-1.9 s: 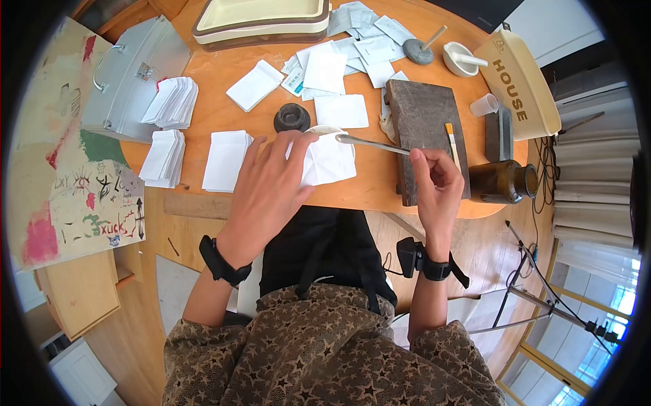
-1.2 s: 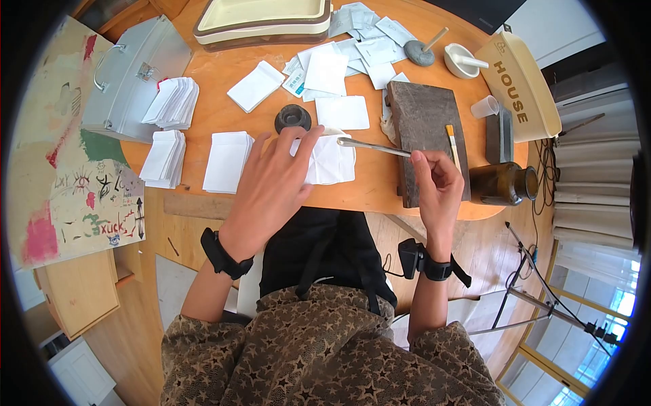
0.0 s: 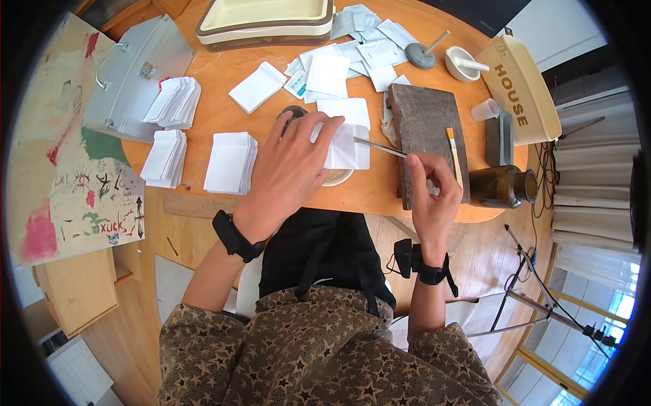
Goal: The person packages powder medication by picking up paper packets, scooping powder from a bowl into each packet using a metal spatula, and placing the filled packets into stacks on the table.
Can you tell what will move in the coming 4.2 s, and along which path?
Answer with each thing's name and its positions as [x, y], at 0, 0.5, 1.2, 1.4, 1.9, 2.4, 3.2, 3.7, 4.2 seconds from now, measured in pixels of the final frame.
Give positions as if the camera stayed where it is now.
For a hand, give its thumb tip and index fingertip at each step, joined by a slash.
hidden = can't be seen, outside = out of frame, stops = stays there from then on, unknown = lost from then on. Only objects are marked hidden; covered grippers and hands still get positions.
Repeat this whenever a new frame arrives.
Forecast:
metal spatula: [384, 148] [386, 149] [387, 145] [391, 145] [411, 142] [397, 147] [370, 159] [367, 161] [365, 161]
creased white paper packet: [339, 146] [341, 140] [339, 141] [337, 140] [322, 133] [227, 146] [229, 163] stops
left hand: [317, 166]/[337, 122] [324, 162]/[338, 109] [324, 164]/[332, 113] [324, 164]/[331, 111] [318, 162]/[313, 105] [242, 166]/[213, 123] [245, 182]/[211, 143] [242, 176]/[209, 138] [239, 162]/[212, 125]
right hand: [410, 158]/[412, 161] [409, 164]/[412, 167] [413, 169]/[421, 170] [418, 170]/[423, 171] [448, 166]/[445, 171] [434, 166]/[433, 169] [398, 167]/[401, 171] [390, 165]/[395, 170] [389, 165]/[394, 171]

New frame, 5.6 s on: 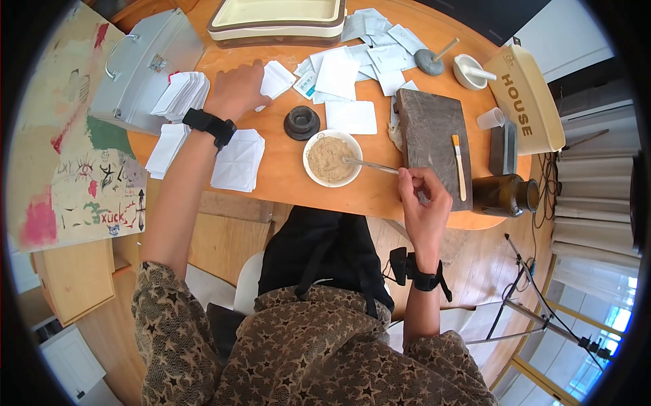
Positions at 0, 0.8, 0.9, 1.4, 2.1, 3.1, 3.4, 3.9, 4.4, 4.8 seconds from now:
metal spatula: [377, 166] [395, 157] [389, 160] [383, 162] [382, 165] [386, 160] [383, 168] [396, 153] [392, 158] [380, 164]
white paper packet: [267, 84] [315, 137] [318, 144] [326, 154] [339, 149] [342, 152] [342, 152] [333, 146] [234, 146] [236, 157]
left hand: [265, 103]/[255, 79] [297, 162]/[300, 111] [301, 171]/[303, 120] [309, 178]/[313, 129] [327, 171]/[331, 120] [329, 177]/[330, 126] [330, 177]/[331, 126] [327, 171]/[320, 121] [243, 164]/[218, 128] [245, 170]/[220, 151]
right hand: [402, 172]/[406, 180] [433, 174]/[433, 181] [427, 174]/[428, 179] [416, 172]/[418, 178] [399, 184]/[407, 179] [409, 180]/[414, 175] [402, 186]/[404, 180] [429, 174]/[430, 177] [426, 175]/[426, 179] [413, 178]/[413, 183]

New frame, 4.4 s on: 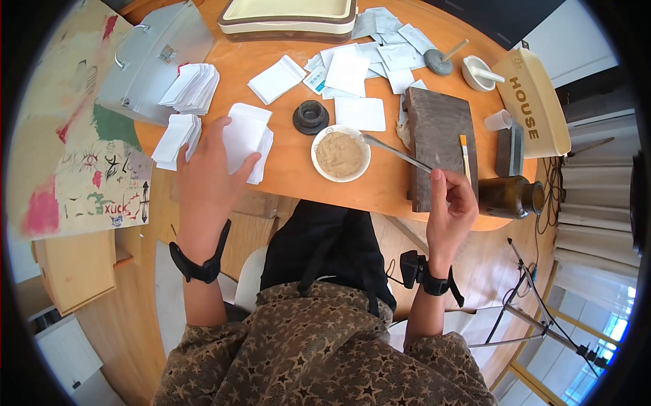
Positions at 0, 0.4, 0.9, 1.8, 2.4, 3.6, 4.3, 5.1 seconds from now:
metal spatula: [401, 154] [388, 160] [387, 163] [386, 164] stops
white paper packet: [243, 137] [242, 149] [243, 148] stops
left hand: [252, 155]/[227, 118] [252, 162]/[228, 141] [254, 164]/[232, 148] [257, 180]/[236, 167] [255, 175]/[231, 168] [253, 93]/[240, 91] [276, 96]/[265, 76] [278, 98]/[268, 77]
right hand: [434, 172]/[433, 176] [421, 175]/[420, 180] [417, 176]/[418, 180] [411, 173]/[414, 180] [409, 170]/[412, 177] stops

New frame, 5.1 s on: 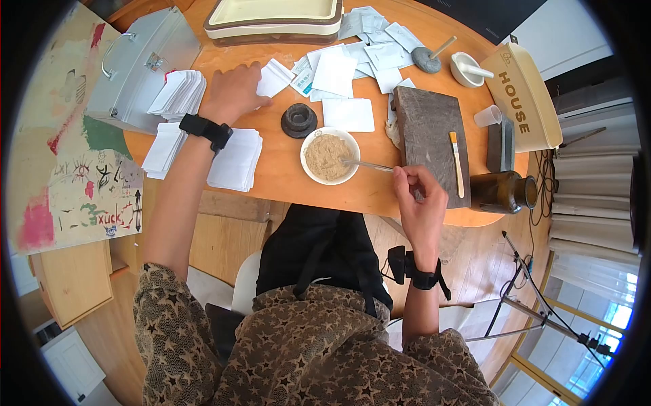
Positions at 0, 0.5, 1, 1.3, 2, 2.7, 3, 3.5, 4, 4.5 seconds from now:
metal spatula: [371, 164] [370, 164] [370, 163] [371, 163] [373, 163] [378, 161] [377, 162] [377, 162] [382, 159] [388, 154]
white paper packet: [267, 82] [265, 82] [268, 81] [271, 84] [283, 101] [297, 113] [298, 116] [319, 97] [310, 113] [321, 132]
left hand: [266, 103]/[254, 81] [264, 100]/[250, 77] [267, 103]/[268, 69] [267, 107]/[276, 65] [274, 126]/[273, 78] [280, 135]/[291, 88] [283, 137]/[291, 90] [307, 120]/[311, 99] [308, 144]/[314, 99] [300, 157]/[310, 95]
right hand: [397, 170]/[400, 177] [397, 170]/[399, 175] [396, 169]/[399, 175] [398, 170]/[400, 175] [401, 171]/[403, 177] [405, 169]/[407, 176] [405, 170]/[406, 178] [404, 170]/[407, 177] [411, 169]/[410, 176] [424, 169]/[423, 176]

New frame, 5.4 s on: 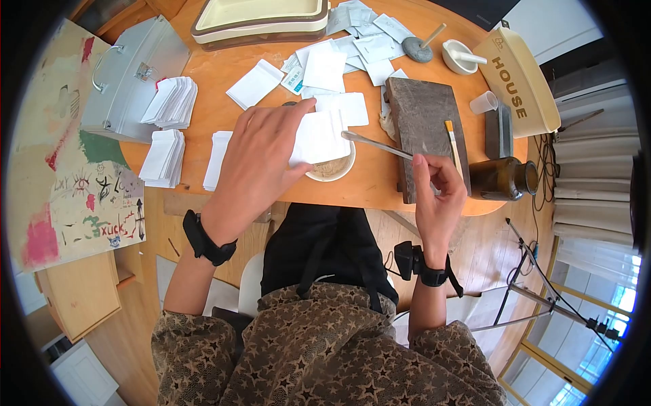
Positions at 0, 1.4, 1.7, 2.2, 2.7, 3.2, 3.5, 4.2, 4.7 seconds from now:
metal spatula: [381, 146] [381, 141] [383, 139] [383, 139] [379, 143] [392, 133] [389, 138] [371, 152] [369, 156]
white paper packet: [318, 138] [326, 126] [329, 123] [332, 124] [337, 121] [324, 113] [248, 125] [228, 163] [228, 163]
left hand: [299, 164]/[313, 102] [302, 146]/[328, 97] [308, 144]/[333, 98] [307, 137]/[330, 98] [314, 136]/[333, 92] [309, 140]/[318, 89] [251, 152]/[230, 95] [243, 182]/[217, 168] [246, 192]/[221, 183]
right hand: [417, 158]/[416, 164] [413, 151]/[410, 159] [412, 150]/[410, 156] [410, 149]/[408, 154] [403, 166]/[405, 159] [423, 155]/[425, 156] [424, 156]/[424, 158] [401, 165]/[404, 167] [394, 163]/[400, 168]

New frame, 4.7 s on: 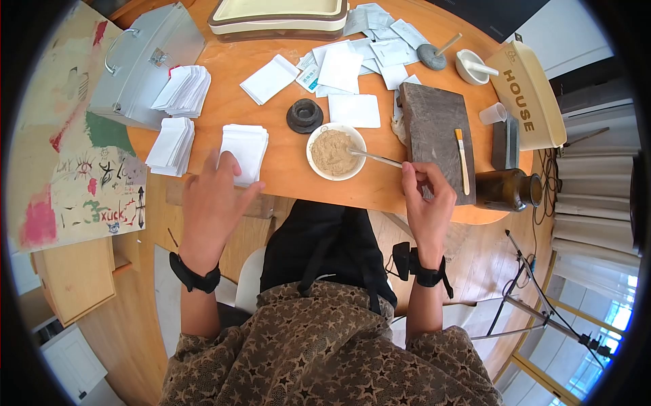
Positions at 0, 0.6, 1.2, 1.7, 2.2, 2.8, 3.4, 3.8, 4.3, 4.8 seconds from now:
metal spatula: [380, 158] [377, 159] [380, 160] [380, 160] [382, 160] [387, 158] [393, 145] [392, 141] [393, 144] [394, 146]
white paper packet: [270, 79] [270, 79] [270, 79] [270, 77] [272, 78] [281, 80] [318, 122] [334, 137] [337, 138] [341, 137]
left hand: [255, 185]/[231, 175] [249, 163]/[219, 160] [252, 113]/[231, 102] [269, 92]/[255, 77] [271, 98]/[259, 81] [269, 105]/[262, 75] [300, 148]/[304, 102] [311, 161]/[323, 114] [314, 162]/[327, 115] [315, 160]/[333, 111]
right hand: [405, 166]/[410, 172] [403, 165]/[406, 171] [405, 165]/[410, 172] [407, 166]/[410, 172] [407, 166]/[411, 174] [412, 167]/[415, 173] [428, 159]/[428, 166] [426, 154]/[426, 160] [427, 156]/[427, 163] [426, 156]/[423, 164]

